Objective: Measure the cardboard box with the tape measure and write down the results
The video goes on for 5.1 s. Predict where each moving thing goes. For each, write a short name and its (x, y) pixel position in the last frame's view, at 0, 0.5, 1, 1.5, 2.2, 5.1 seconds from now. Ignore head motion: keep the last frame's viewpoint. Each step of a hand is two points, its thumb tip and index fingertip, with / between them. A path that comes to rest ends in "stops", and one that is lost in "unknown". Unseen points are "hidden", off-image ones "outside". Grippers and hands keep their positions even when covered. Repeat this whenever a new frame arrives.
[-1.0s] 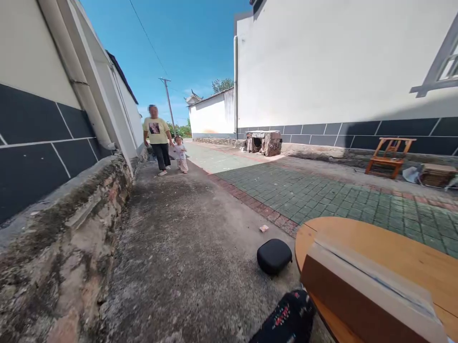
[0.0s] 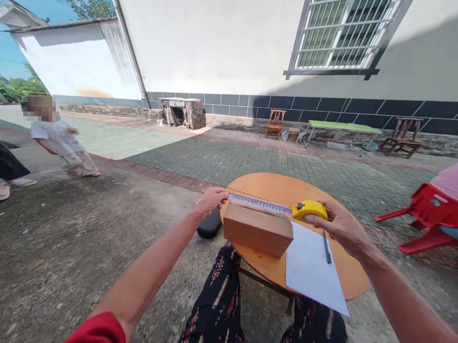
yellow tape measure: (311, 211) (314, 210) (321, 212) (325, 214) hidden hidden
left hand: (231, 194)/(230, 197) (234, 197)/(232, 201) (239, 196)/(237, 200) (239, 195)/(234, 202) (238, 181)/(236, 186) (262, 200)/(261, 204)
right hand: (306, 215)/(307, 205) (312, 216)/(312, 208) (318, 217)/(317, 208) (321, 218)/(320, 208) unknown

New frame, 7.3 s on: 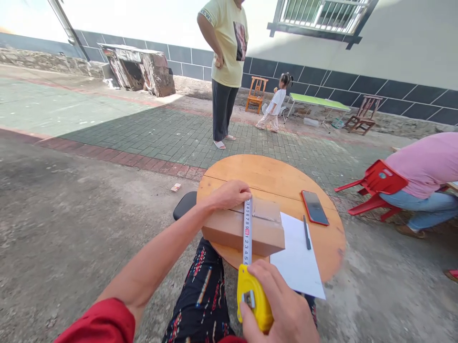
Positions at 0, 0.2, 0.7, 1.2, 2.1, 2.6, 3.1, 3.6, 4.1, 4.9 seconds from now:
brown cardboard box: (243, 227) (243, 227) (243, 227) (246, 222) (242, 191) stops
yellow tape measure: (254, 297) (256, 299) (253, 311) (255, 251) (256, 191) (254, 218) (253, 217) (255, 223) (255, 218) (258, 219)
left hand: (249, 195)/(248, 201) (250, 194)/(250, 199) (247, 205)/(250, 208) (243, 238)/(250, 235) (249, 171)/(246, 170) (249, 171)/(246, 169) unknown
right hand: (255, 300)/(248, 270) (257, 301)/(250, 270) (254, 311)/(243, 280) unknown

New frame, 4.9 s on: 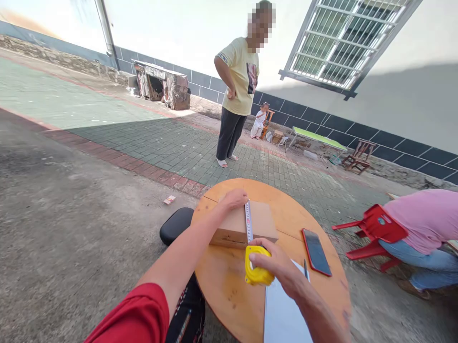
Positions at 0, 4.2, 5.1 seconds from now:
yellow tape measure: (259, 266) (250, 213) (250, 213)
black pen: (306, 270) (313, 277) hidden
right hand: (250, 256)/(249, 247) (319, 292)/(314, 291) unknown

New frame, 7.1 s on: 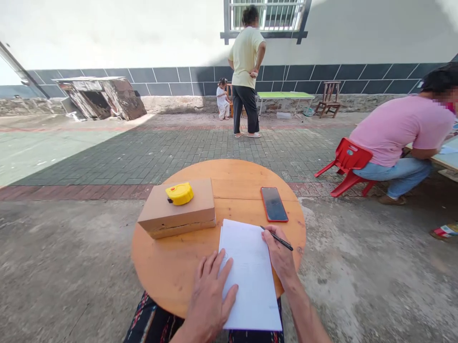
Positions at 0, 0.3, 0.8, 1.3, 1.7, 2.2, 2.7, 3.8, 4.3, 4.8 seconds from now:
black pen: (277, 238) (290, 238) (272, 213) (292, 242) (285, 247) (286, 250) (280, 233) (274, 235) stops
left hand: (230, 285)/(233, 262) (229, 285)/(232, 263) (229, 287)/(232, 263) (229, 286)/(232, 263) (230, 286)/(232, 263) (239, 277)/(246, 265) (252, 262)/(256, 255) stops
right hand: (266, 231)/(264, 232) (276, 225)/(273, 221) (270, 210)/(267, 203) (279, 228)/(274, 227) (274, 235)/(270, 235) (270, 237)/(269, 237) (264, 227)/(263, 230) (260, 229)/(259, 232) stops

